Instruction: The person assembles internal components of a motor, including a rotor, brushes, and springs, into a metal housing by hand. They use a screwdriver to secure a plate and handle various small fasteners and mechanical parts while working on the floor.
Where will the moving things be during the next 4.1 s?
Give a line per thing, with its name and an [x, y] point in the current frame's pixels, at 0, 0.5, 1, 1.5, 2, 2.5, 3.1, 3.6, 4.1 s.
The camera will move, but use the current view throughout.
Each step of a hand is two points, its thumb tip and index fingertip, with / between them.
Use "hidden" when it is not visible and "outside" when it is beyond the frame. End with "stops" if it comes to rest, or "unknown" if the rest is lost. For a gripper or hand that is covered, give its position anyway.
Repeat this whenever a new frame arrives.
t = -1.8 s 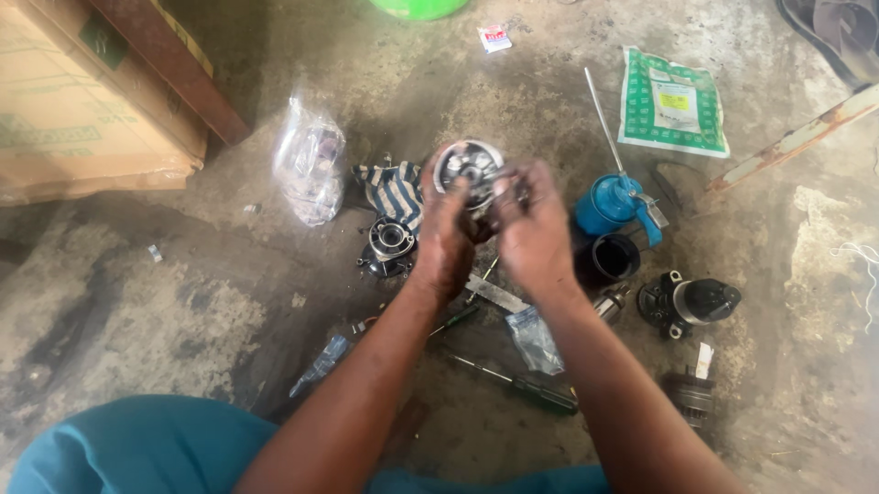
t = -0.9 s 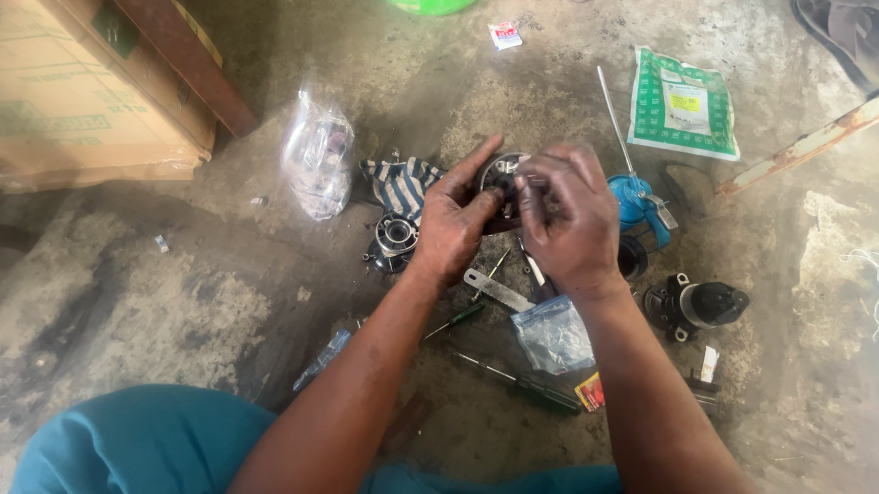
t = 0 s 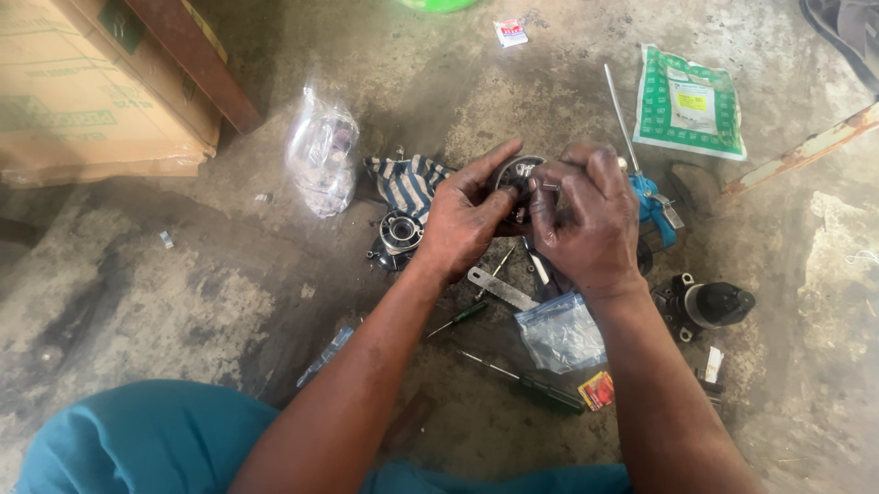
round metal motor housing with brush plate: [519, 188] [516, 192] [513, 197] [510, 199] [498, 209] [493, 219] [472, 209] [513, 231] [511, 231]
small green-handled screwdriver: [459, 317] [459, 317] [459, 317] [459, 317] [459, 317] [459, 317] [504, 257] [568, 174] [553, 175]
left hand: [510, 194]/[518, 142] [513, 200]/[518, 148] [513, 205]/[517, 153] [514, 201]/[519, 152] [502, 205]/[506, 181] [490, 203]/[502, 188] [463, 196]/[479, 178] [505, 214]/[529, 199] [505, 208]/[522, 196]
right hand: [539, 187]/[541, 173] [529, 188]/[529, 174] [521, 200]/[525, 195] [522, 197]/[523, 190] [530, 223]/[507, 192] [528, 228]/[503, 195] [489, 304]/[487, 275] [571, 163]/[578, 117] [551, 169]/[570, 126]

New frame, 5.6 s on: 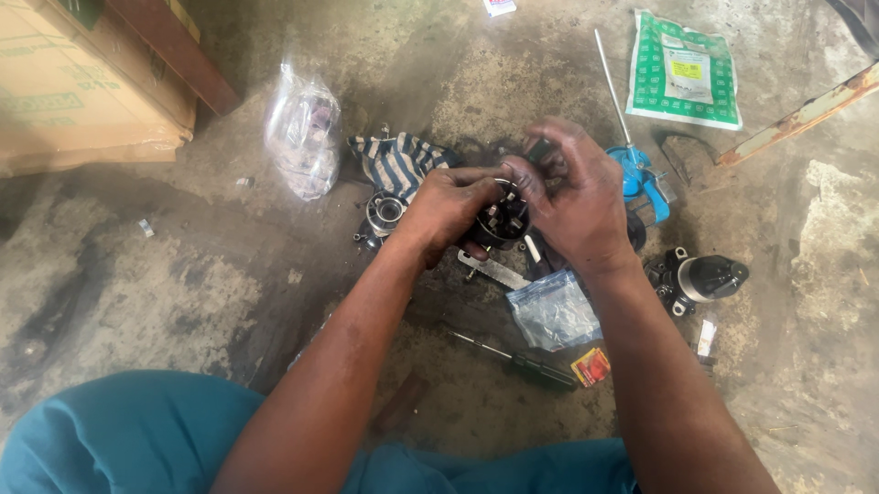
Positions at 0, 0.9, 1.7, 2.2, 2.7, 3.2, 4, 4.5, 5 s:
round metal motor housing with brush plate: [501, 213] [507, 211] [510, 210] [509, 208] [501, 206] [456, 245] [451, 245] stops
left hand: [498, 185]/[510, 176] [503, 187]/[516, 178] [502, 184]/[517, 179] [507, 183]/[520, 179] [499, 182]/[513, 175] [467, 230]/[469, 213] [405, 227]/[393, 233] [376, 191]/[389, 184] [380, 188]/[387, 180]
right hand: [506, 167]/[525, 127] [532, 157]/[523, 103] [524, 158]/[520, 110] [523, 163]/[531, 103] [524, 149]/[533, 91] [508, 287]/[519, 268] [402, 262]/[408, 255] [404, 266]/[401, 259] [420, 263]/[418, 250]

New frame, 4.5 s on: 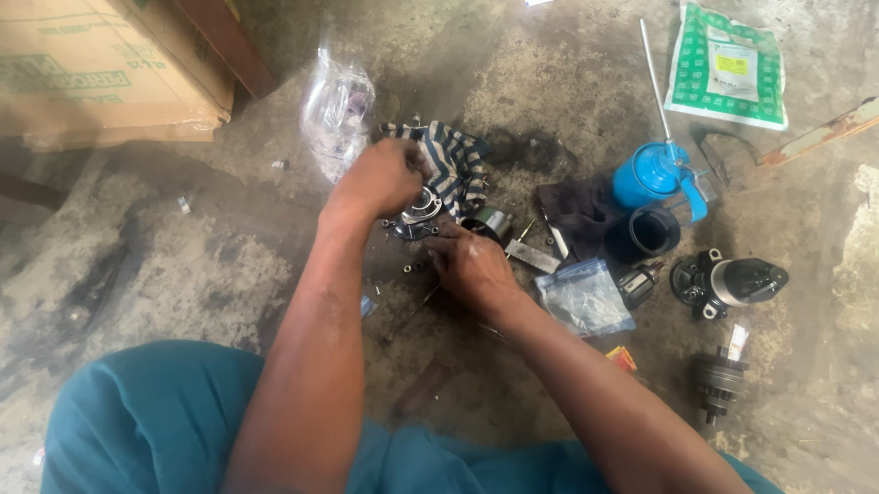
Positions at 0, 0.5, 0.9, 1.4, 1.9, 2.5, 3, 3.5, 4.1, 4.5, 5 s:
small silver screw: [378, 290] [378, 290] hidden hidden hidden hidden [496, 155] [496, 151] [498, 149] [499, 142] [494, 141]
tiny metal washer: hidden hidden hidden hidden hidden [473, 153] [485, 147] [483, 152] [480, 148] [487, 139] [487, 134]
left hand: [409, 178]/[422, 171] [413, 175]/[420, 167] [420, 162]/[420, 157] [426, 167]/[421, 159] [424, 156]/[418, 150] [478, 162]/[477, 168] [489, 156]/[492, 164] [491, 156]/[497, 161] [491, 155]/[499, 155] [497, 150]/[505, 148] [485, 144]/[495, 131]
right hand: [432, 254]/[429, 247] [448, 252]/[446, 239] [391, 294]/[387, 289] [400, 288]/[395, 284] [406, 301]/[387, 297] [495, 180]/[494, 166] [504, 161]/[503, 147] [500, 156]/[497, 152] [501, 151]/[501, 146] [503, 150]/[504, 143] [511, 155]/[507, 141]

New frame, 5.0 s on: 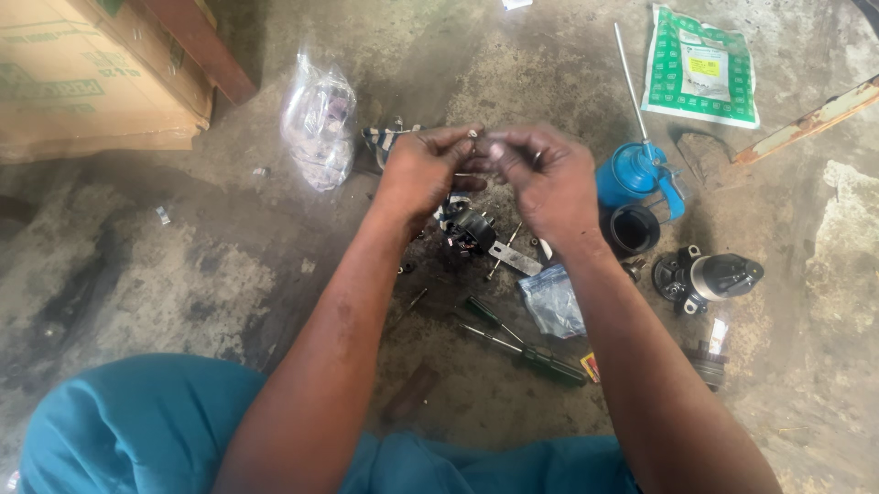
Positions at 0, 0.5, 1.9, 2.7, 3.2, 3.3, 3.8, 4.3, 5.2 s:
round metal motor housing with brush plate: [471, 232] [471, 232] [471, 232] [501, 199] [495, 154] [495, 151] [481, 152] [474, 132] [494, 139]
small silver screw: [479, 141] [500, 138] [501, 133] [514, 139] [522, 143] [524, 140] [509, 147] [542, 133] [490, 158]
tiny metal washer: [472, 134] [500, 136] [502, 133] hidden hidden hidden hidden hidden hidden
left hand: [471, 144]/[481, 131] [495, 148]/[495, 143] [484, 151]/[487, 157] [451, 204]/[486, 174] [431, 114]/[428, 115] [413, 118]/[453, 126] [474, 160]/[454, 110] [459, 157]/[458, 95] [477, 157]/[489, 100]
right hand: [496, 155]/[492, 141] [508, 147]/[510, 137] [511, 142]/[516, 140] [527, 195]/[524, 197] [526, 152]/[531, 147] [530, 152]/[533, 142] [514, 155]/[514, 150] [545, 137]/[547, 133] [497, 166]/[509, 150]

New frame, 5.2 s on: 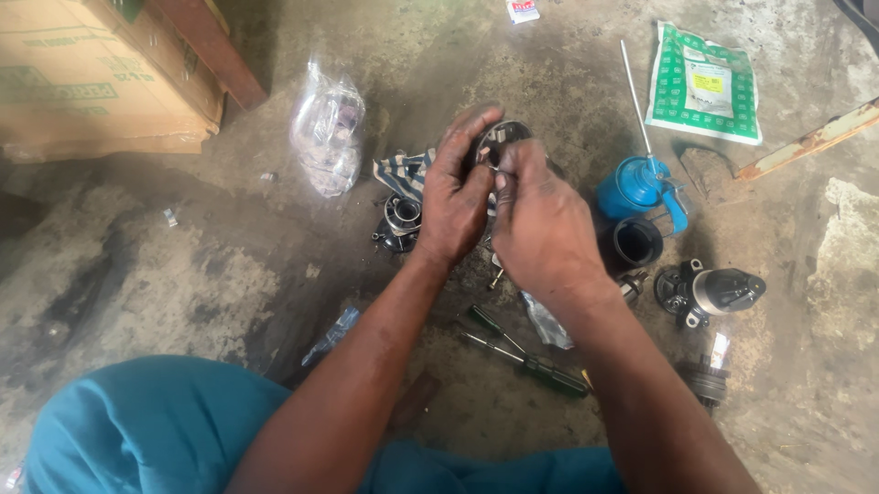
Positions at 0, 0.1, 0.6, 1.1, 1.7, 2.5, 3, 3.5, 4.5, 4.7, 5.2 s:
round metal motor housing with brush plate: [501, 151] [502, 152] [498, 153] [498, 143] [505, 145] [512, 163] [517, 161] [508, 168] [468, 182] [467, 175] [514, 201]
small green-handled screwdriver: [497, 329] [497, 329] [497, 329] [497, 329] [497, 329] [497, 329] [497, 329] [497, 329] [497, 329] [513, 291] [576, 139]
small silver screw: [496, 169] [493, 170] [574, 130] [562, 140] [520, 150] hidden hidden hidden hidden hidden hidden
left hand: [483, 167]/[496, 112] [478, 173]/[494, 114] [477, 157]/[492, 102] [483, 154]/[482, 103] [488, 154]/[480, 113] [506, 165]/[498, 123] [516, 170]/[505, 125] [503, 160]/[499, 127] [458, 167]/[466, 147] [457, 165]/[465, 143] [501, 189]/[515, 172]
right hand: [502, 177]/[514, 161] [501, 175]/[512, 163] [586, 138]/[587, 136] [574, 142]/[573, 144] [533, 159]/[538, 154] [525, 158]/[526, 144] [522, 165]/[522, 153] [539, 190]/[513, 156] [505, 255]/[502, 227] [485, 323]/[496, 307] [576, 130]/[609, 69]

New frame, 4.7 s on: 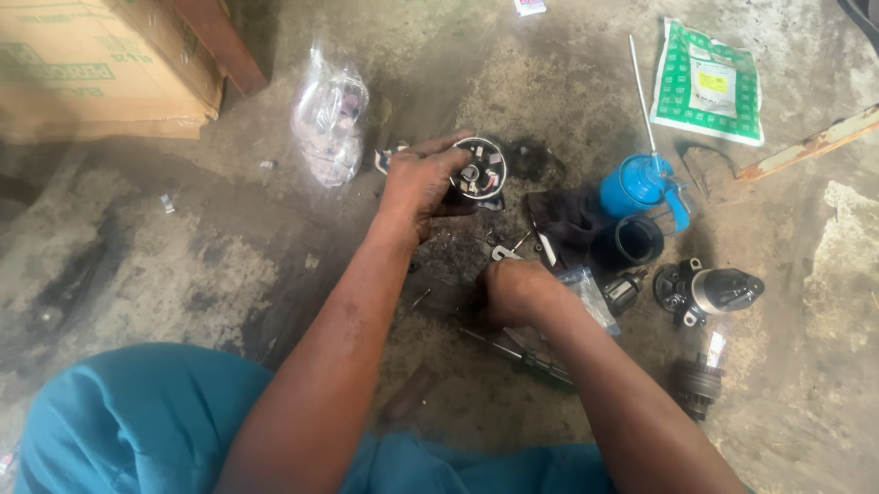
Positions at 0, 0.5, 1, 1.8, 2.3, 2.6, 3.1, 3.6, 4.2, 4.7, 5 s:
round metal motor housing with brush plate: [477, 169] [522, 196] [526, 197] [524, 196] [522, 198] [524, 201] [528, 207] [525, 200] [523, 197] [527, 199] [519, 192]
small green-handled screwdriver: [520, 283] [592, 132] [567, 143] [557, 146] [547, 155] [551, 148] [555, 150] [557, 151] [558, 146] [552, 145] [551, 151]
left hand: [466, 158]/[474, 136] [510, 183]/[524, 166] [515, 181]/[526, 168] [510, 178]/[524, 167] [507, 174]/[524, 166] [511, 178]/[522, 171] [516, 179]/[525, 177] [511, 175]/[526, 170] [509, 172]/[523, 166] [515, 171]/[527, 168] [504, 165]/[517, 161]
right hand: [489, 318]/[501, 302] [589, 124]/[624, 63] [561, 147]/[587, 100] [559, 146]/[568, 94] [552, 137]/[548, 110] [544, 139]/[548, 112] [532, 151]/[542, 125] [532, 157]/[546, 116] [537, 144]/[553, 108] [541, 145]/[545, 116] [556, 151]/[551, 116]

